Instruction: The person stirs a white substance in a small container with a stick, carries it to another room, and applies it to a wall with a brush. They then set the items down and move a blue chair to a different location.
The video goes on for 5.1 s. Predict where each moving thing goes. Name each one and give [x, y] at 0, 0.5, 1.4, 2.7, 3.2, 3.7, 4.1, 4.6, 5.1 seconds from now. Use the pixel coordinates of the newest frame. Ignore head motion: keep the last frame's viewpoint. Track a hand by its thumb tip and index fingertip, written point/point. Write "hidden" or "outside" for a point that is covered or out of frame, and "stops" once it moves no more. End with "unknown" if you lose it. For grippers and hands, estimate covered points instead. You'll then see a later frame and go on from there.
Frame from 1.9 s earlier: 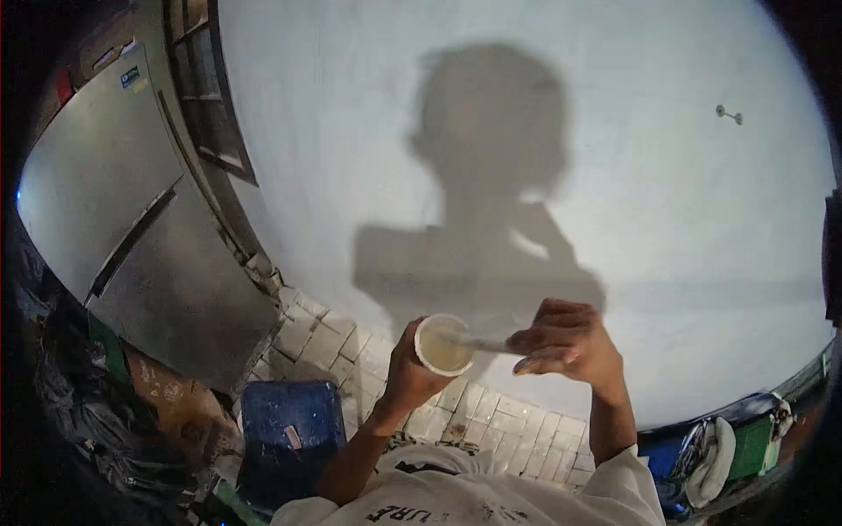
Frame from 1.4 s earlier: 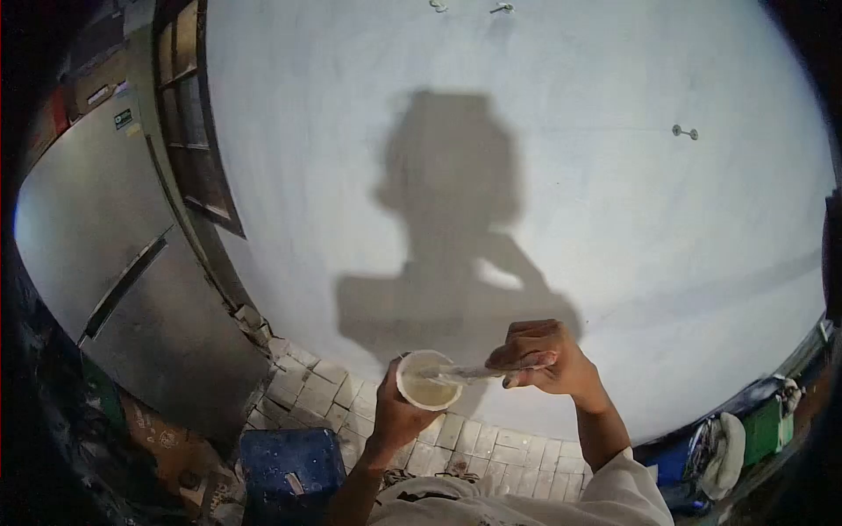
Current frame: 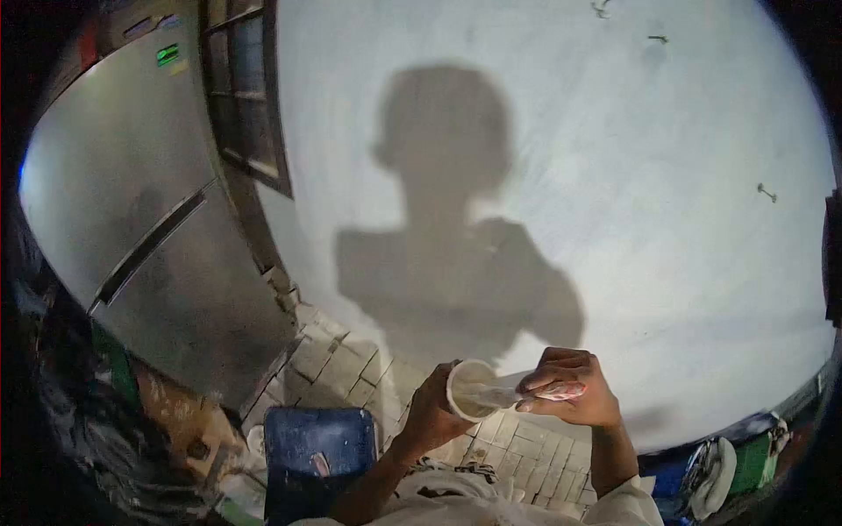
small white paint cup: [471, 391] [504, 303] [550, 262] [507, 361] [484, 363] [487, 375] [482, 378] [498, 383] [480, 386]
paint brush: [516, 392] [564, 282] [607, 237] [576, 242] [698, 73] [596, 222] [621, 177] [619, 140] [607, 113]
left hand: [489, 411]/[467, 366] [530, 324]/[502, 278] [573, 282]/[547, 240] [524, 382]/[506, 341] [505, 387]/[483, 343] [511, 400]/[487, 354] [506, 401]/[481, 356] [520, 407]/[495, 361] [508, 408]/[475, 361]
right hand: [518, 404]/[527, 387] [587, 278]/[585, 280] [655, 247]/[642, 250] [571, 264]/[578, 256] [702, 84]/[701, 63] [584, 257]/[590, 248] [627, 179]/[624, 173] [603, 185]/[597, 166] [603, 114]/[604, 107]

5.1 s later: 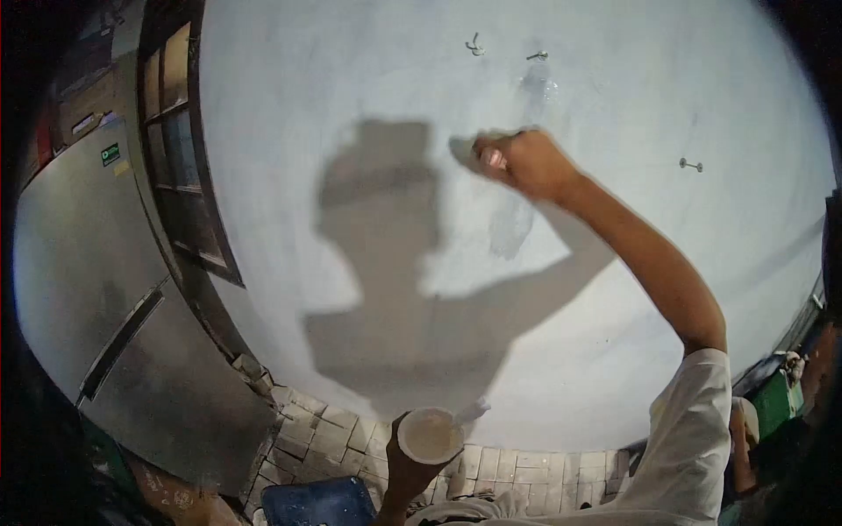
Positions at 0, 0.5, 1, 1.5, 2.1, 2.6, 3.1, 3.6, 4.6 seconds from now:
small white paint cup: [429, 437] [409, 446] [389, 452] [400, 447] [411, 445] [419, 443] [398, 442] [405, 460] [397, 474]
paint brush: [487, 154] [430, 220] [436, 171] [528, 120] [539, 159] [503, 269] [504, 348] [443, 467] [425, 457]
left hand: [462, 451]/[419, 414] [442, 458]/[399, 426] [430, 461]/[383, 426] [437, 463]/[389, 425] [447, 455]/[407, 418] [454, 447]/[418, 411] [429, 458]/[392, 426] [433, 477]/[399, 441] [417, 487]/[385, 453]
right hand: [482, 156]/[482, 149] [418, 265]/[415, 254] [429, 168]/[437, 167] [526, 163]/[515, 149] [540, 168]/[542, 164] [499, 291]/[499, 280] [520, 365]/[515, 349] [447, 475]/[446, 461] [407, 501]/[417, 445]

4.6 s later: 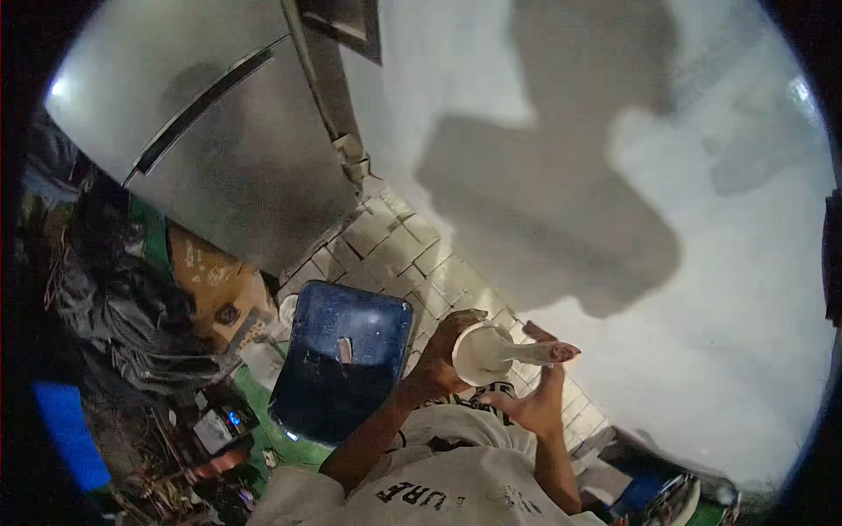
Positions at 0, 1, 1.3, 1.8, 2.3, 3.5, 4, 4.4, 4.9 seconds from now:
small white paint cup: [480, 355] [490, 337] [504, 354] [502, 364] [492, 366] hidden hidden hidden [473, 345]
paint brush: [524, 352] [509, 333] [515, 355] [508, 366] [499, 368] hidden hidden hidden hidden
blue chair: [341, 362] [341, 362] [341, 362] [341, 362] [341, 362] [341, 362] [314, 300] [315, 290] [324, 241]
left hand: [490, 380]/[483, 323] [486, 353]/[467, 328] [462, 374]/[451, 367] [466, 377]/[455, 366] [467, 380]/[454, 368] [378, 386]/[373, 381] [287, 430]/[272, 439] [288, 411]/[274, 424] [273, 359]/[269, 371]
right hand: [477, 401]/[526, 334] [484, 341]/[505, 324] [507, 353]/[510, 350] [489, 360]/[507, 360] [479, 364]/[499, 368] [462, 373]/[468, 364] [379, 308]/[390, 293] [370, 298]/[389, 295] [403, 255]/[423, 258]

